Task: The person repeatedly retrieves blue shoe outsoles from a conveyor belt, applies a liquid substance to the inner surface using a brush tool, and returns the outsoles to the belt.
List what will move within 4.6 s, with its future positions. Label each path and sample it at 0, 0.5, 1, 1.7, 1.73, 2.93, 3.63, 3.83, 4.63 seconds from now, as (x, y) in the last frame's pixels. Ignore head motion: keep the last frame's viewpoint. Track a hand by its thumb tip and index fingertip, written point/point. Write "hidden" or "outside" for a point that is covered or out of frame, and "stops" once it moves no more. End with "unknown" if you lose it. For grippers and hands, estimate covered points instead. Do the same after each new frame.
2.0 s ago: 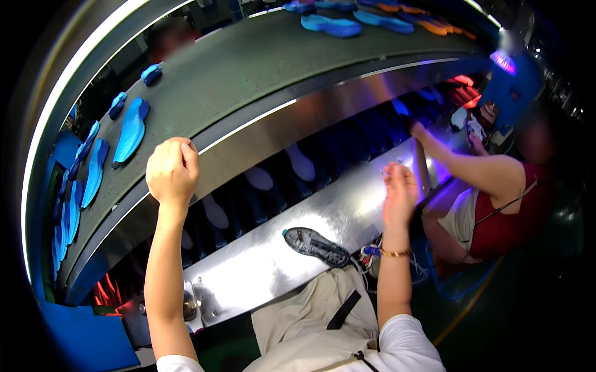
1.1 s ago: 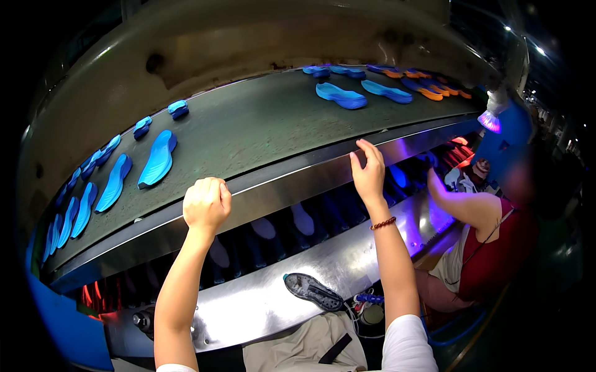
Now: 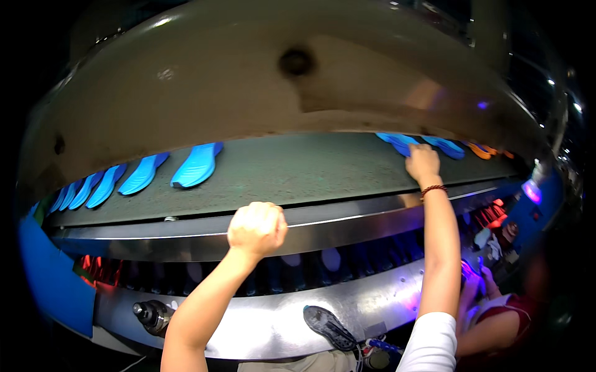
blue shoe outsole: (399, 142) (389, 155) (287, 332) (241, 354) (242, 354) (291, 334) (275, 332) (278, 344) (265, 340)
black glue brush with tube: (343, 335) (343, 335) (343, 335) (347, 335) (347, 338) (335, 332) (299, 366) (322, 367) outside
left hand: (280, 216)/(275, 215) (282, 211)/(279, 213) (277, 336)/(300, 328) (243, 360)/(251, 355) (243, 360)/(251, 356) (251, 321)/(302, 321) (246, 324)/(286, 319) (244, 328)/(290, 327) (225, 330)/(283, 327)
right hand: (410, 157)/(413, 147) (383, 174)/(390, 163) outside/(303, 369) (362, 341)/(354, 342) (363, 338)/(355, 337) (336, 332)/(331, 322) (293, 362)/(290, 353) (312, 367)/(305, 359) outside

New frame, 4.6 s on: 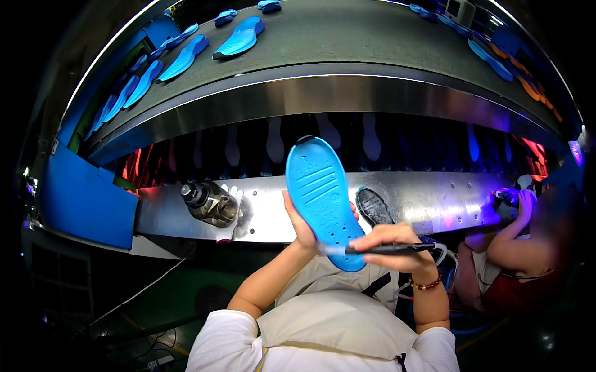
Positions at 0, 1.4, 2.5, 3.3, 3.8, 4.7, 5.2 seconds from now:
blue shoe outsole: (324, 203) (377, 228) (333, 202) (320, 196) (331, 168) (379, 197) (358, 237)
black glue brush with tube: (376, 248) (385, 273) (399, 251) (388, 263) (384, 238) (387, 243) (408, 263)
left hand: (282, 191)/(344, 190) (349, 212)/(365, 220) (293, 176)/(339, 182) (277, 174)/(328, 167) (283, 178)/(334, 165) (334, 186)/(361, 195) (347, 216)/(354, 230)
right hand: (367, 258)/(359, 246) (377, 281)/(368, 271) (393, 257)/(391, 242) (372, 263)/(367, 250) (383, 244)/(378, 230) (379, 264)/(369, 253) (400, 271)/(388, 262)

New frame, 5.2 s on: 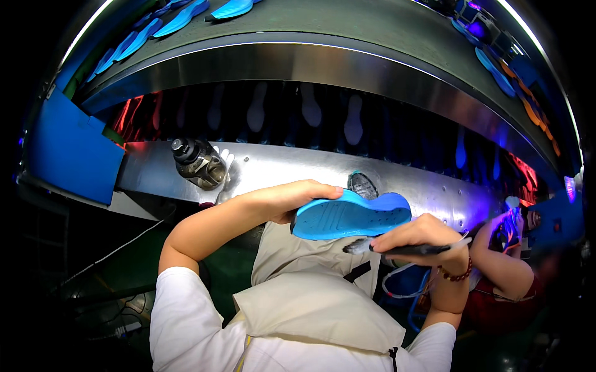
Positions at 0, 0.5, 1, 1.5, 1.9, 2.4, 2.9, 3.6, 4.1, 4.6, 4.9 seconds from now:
blue shoe outsole: (350, 215) (361, 201) (355, 192) (345, 180) outside (278, 0) stops
black glue brush with tube: (397, 248) (384, 229) (400, 202) (382, 235) (406, 229) (401, 231) (381, 217) (377, 215) (386, 209) (407, 212) (407, 212)
left hand: (349, 190)/(348, 207) (341, 174)/(352, 192) (333, 172)/(352, 186) (327, 164)/(343, 170) (272, 13)/(309, 7) (418, 49)/(411, 34) (421, 56)/(410, 51) (417, 51)/(408, 49) (418, 51)/(410, 50) (422, 55)/(414, 54) (424, 58)/(416, 59)
right hand: (389, 253)/(379, 243) (378, 238)/(373, 223) (396, 203)/(389, 195) (379, 228)/(373, 219) (413, 228)/(406, 218) (394, 223)/(391, 218) (381, 211)/(380, 212) (375, 210)/(361, 207) (386, 204)/(372, 200) (433, 167)/(421, 164) (495, 94)/(494, 95)

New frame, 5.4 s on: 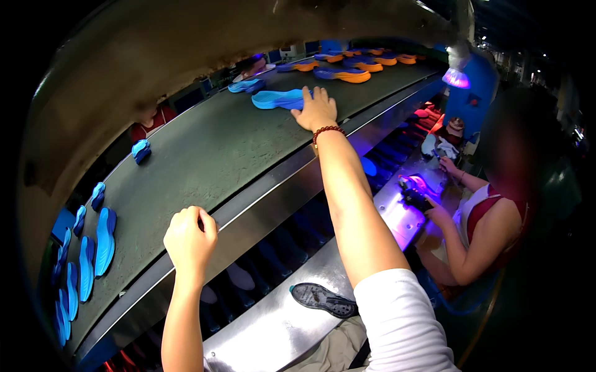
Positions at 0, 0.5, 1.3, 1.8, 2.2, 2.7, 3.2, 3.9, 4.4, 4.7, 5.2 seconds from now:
blue shoe outsole: (281, 100) (313, 90) (204, 177) (202, 176) (223, 258) (273, 357) (274, 361) (275, 340) (299, 343) (273, 343) (282, 353)
black glue brush with tube: (337, 302) (337, 302) (337, 302) (337, 302) (337, 302) (337, 302) (342, 304) (309, 324) (291, 329) outside outside
left hand: (204, 211)/(202, 219) (206, 210)/(204, 216) (209, 200)/(200, 185) (206, 206)/(200, 188) (214, 319)/(222, 290) (277, 361)/(284, 355) (277, 364)/(285, 357) (243, 346)/(280, 328) (267, 343)/(304, 325) (245, 346)/(277, 327) (244, 353)/(286, 332)
right hand: (296, 111)/(308, 88) (294, 122)/(304, 103) (213, 186)/(224, 159) (210, 209)/(214, 183) (268, 311)/(260, 301) (359, 304)/(348, 312) (360, 289)/(350, 290) (319, 309)/(312, 302) (292, 318)/(290, 314) (309, 364)/(303, 357) (304, 355)/(293, 350)

